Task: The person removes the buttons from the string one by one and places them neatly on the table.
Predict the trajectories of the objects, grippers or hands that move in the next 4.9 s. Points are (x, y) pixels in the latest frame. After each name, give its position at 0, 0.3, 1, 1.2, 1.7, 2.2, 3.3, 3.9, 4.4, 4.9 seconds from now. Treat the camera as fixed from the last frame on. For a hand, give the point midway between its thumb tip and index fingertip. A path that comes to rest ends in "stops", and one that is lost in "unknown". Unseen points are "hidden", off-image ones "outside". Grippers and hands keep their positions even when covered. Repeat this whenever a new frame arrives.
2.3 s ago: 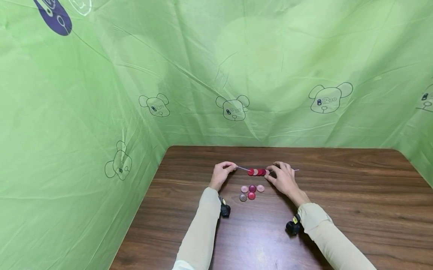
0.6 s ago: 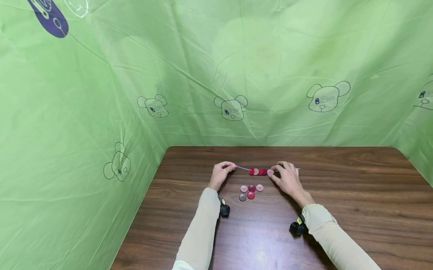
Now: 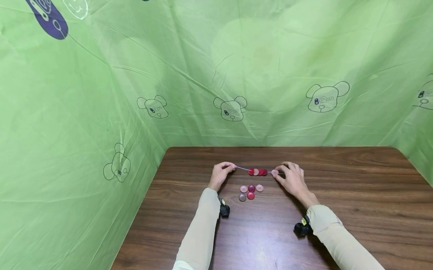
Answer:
light pink button: (275, 173) (276, 173) (281, 172) (283, 172) (285, 171) (290, 171) (297, 170) (299, 170) (302, 170) (304, 170)
right hand: (275, 173) (277, 173) (282, 172) (283, 172) (287, 172) (291, 171) (299, 171) (302, 170) (304, 170) (306, 170)

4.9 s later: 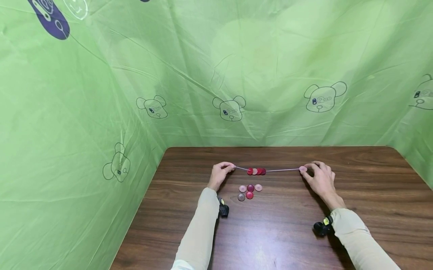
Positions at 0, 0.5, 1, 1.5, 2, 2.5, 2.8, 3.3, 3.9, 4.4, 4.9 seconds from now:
light pink button: (302, 170) (306, 169) (309, 162) (302, 158) (290, 160) (282, 163) (277, 165) (270, 173) (266, 180) (262, 186) (260, 193)
right hand: (305, 169) (308, 168) (311, 162) (303, 159) (291, 161) (282, 164) (277, 167) (270, 174) (266, 182) (262, 188) (260, 195)

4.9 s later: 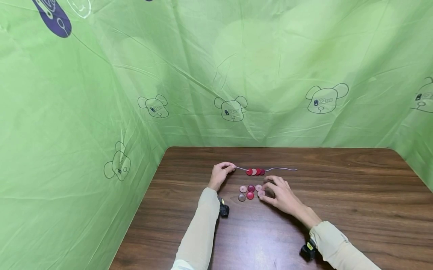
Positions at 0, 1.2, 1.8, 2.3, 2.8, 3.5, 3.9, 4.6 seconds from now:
right hand: (261, 196) (259, 198) (262, 190) (265, 179) (263, 173) (262, 173) (265, 173) (270, 173)

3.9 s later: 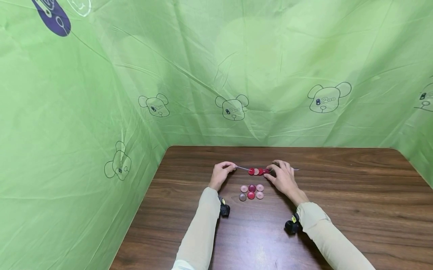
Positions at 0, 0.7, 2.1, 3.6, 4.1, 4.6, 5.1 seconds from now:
dark magenta button: (266, 172) (271, 171) (282, 171) (296, 170) (299, 170) (302, 169) (305, 170)
right hand: (266, 173) (272, 172) (283, 172) (296, 171) (300, 171) (304, 171) (306, 171)

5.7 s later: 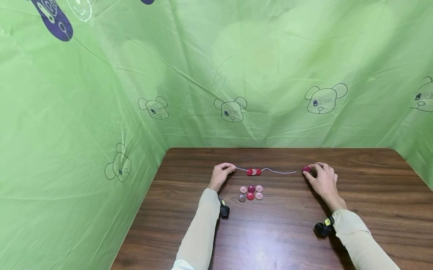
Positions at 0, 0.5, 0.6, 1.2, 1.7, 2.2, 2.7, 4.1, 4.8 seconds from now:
dark magenta button: (306, 170) (304, 165) (303, 163) (291, 163) (282, 168) (274, 175) (268, 184) (267, 187) (267, 188)
right hand: (308, 171) (305, 166) (304, 165) (292, 165) (282, 169) (274, 177) (268, 186) (267, 189) (263, 175)

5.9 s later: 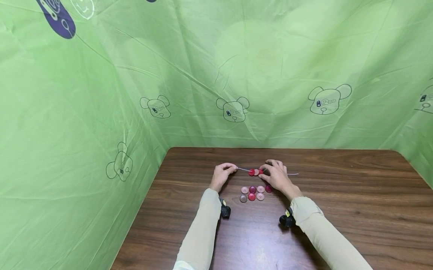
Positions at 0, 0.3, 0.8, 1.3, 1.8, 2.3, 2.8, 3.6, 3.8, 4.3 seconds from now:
red button: (261, 173) (263, 172) (269, 172) (273, 172) (277, 172) (280, 171) (286, 171) (293, 170) (295, 170) (301, 171)
thin lavender string: (245, 170) (245, 169) (264, 172) (267, 172) stops
right hand: (260, 174) (262, 173) (268, 173) (274, 173) (277, 173) (281, 173) (287, 172) (294, 171) (296, 171) (301, 171)

